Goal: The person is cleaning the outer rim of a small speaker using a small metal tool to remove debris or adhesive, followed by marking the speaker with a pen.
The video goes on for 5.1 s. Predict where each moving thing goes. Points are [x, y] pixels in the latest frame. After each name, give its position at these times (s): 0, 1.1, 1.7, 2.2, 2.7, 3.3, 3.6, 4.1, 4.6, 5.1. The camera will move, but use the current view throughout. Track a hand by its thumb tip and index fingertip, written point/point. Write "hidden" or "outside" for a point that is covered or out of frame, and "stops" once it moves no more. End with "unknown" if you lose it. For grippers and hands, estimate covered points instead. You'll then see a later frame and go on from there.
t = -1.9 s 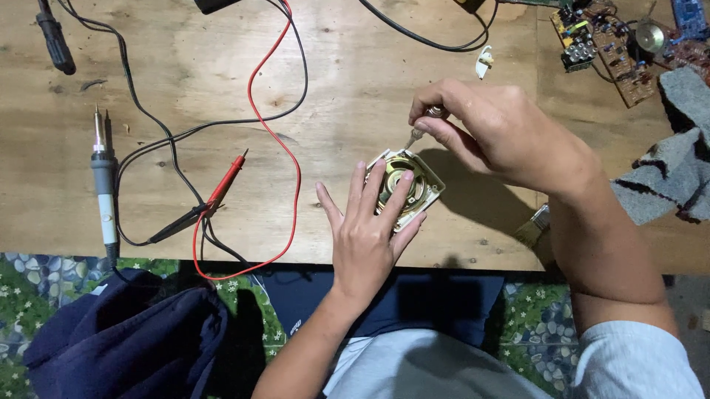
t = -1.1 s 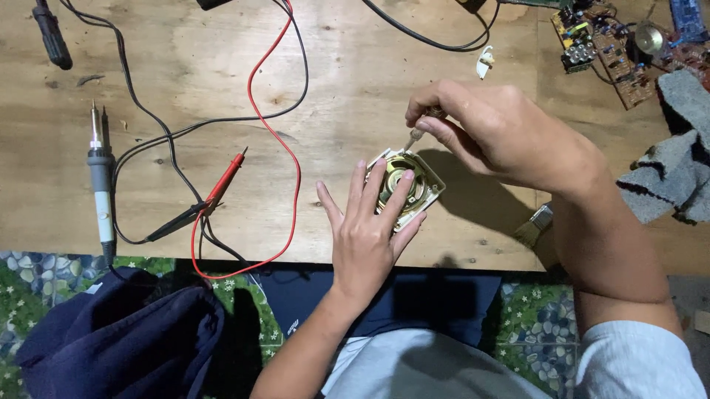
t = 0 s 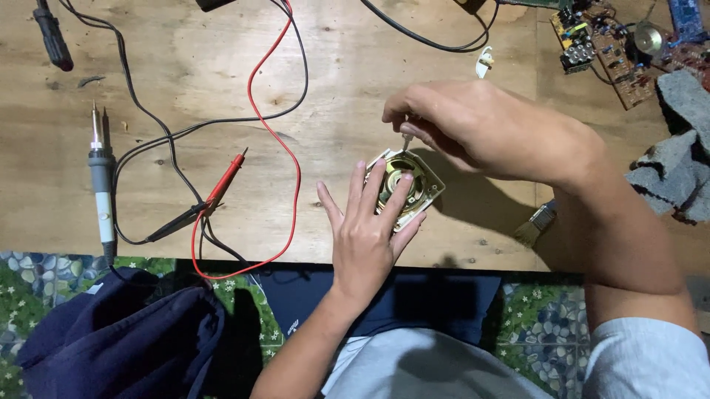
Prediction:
small clear-handled screwdriver: [408, 132] [462, 112] [420, 110] [418, 104] [436, 138] [428, 139] [430, 139] [423, 141] [419, 130] [425, 134]
tiny dark screw: hidden [394, 117] [395, 111] [399, 130] [404, 150] hidden hidden hidden [388, 145] [393, 147]
right hand: [409, 131]/[396, 118] [461, 67]/[446, 65] [394, 120]/[403, 110] [403, 109]/[405, 108] [410, 155]/[404, 147] [409, 154]/[406, 152] [411, 156]/[410, 154] [402, 155]/[404, 152] [396, 149]/[393, 141] [388, 145]/[386, 145]

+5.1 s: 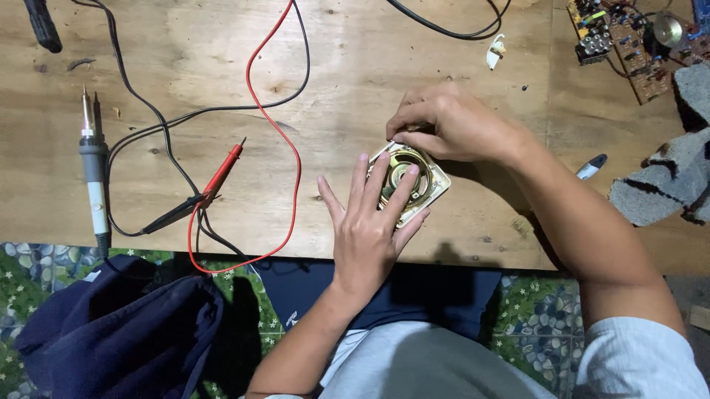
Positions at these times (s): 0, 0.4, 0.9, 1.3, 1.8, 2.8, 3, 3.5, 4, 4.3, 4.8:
right hand: [392, 137]/[390, 136] [400, 137]/[389, 139] [424, 145]/[407, 139] [413, 150]/[408, 139] [413, 153]/[410, 147] [411, 153]/[408, 146] [410, 153]/[408, 149] [403, 147]/[418, 151] [408, 153]/[405, 152] [411, 150]/[404, 150] [412, 152]/[408, 147]

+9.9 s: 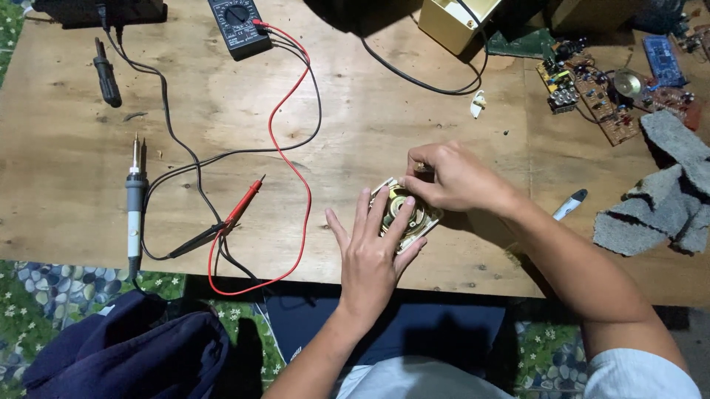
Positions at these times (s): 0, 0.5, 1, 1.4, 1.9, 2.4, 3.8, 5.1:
small clear-handled screwdriver: [424, 167] [421, 167] [455, 143] [438, 162] [431, 161] [429, 161] [426, 160] [422, 162]
right hand: [405, 184]/[412, 183] [404, 184]/[410, 178] [458, 139]/[450, 128] [437, 151]/[436, 124] [432, 150]/[426, 126] [429, 150]/[423, 129] [426, 153]/[414, 136] [413, 171]/[415, 158]

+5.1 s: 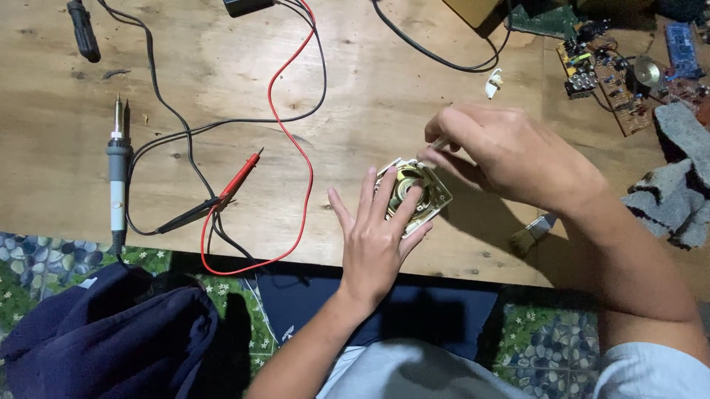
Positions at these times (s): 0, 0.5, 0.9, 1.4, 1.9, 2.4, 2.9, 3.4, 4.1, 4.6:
small clear-handled screwdriver: [439, 143] [441, 144] [445, 142] [446, 145] [441, 148] [426, 152] [438, 145] stops
right hand: [429, 152]/[432, 138] [442, 154]/[454, 141] [445, 148]/[456, 138] [452, 154]/[456, 141] [446, 153]/[456, 147] [431, 155]/[451, 146] [442, 159]/[445, 137] [438, 151]/[461, 143] [443, 151]/[454, 142] [446, 151]/[446, 136]

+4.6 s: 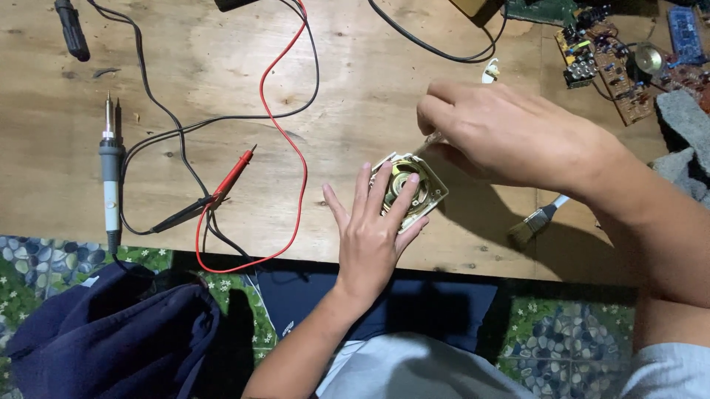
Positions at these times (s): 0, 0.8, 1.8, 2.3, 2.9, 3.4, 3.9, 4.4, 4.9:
right hand: [441, 145]/[441, 130] [426, 140]/[450, 138] [422, 148]/[448, 139] [433, 148]/[436, 133] [433, 145]/[439, 137] [426, 148]/[437, 136] [427, 149]/[437, 135] [427, 149]/[436, 140] [435, 147]/[427, 138]

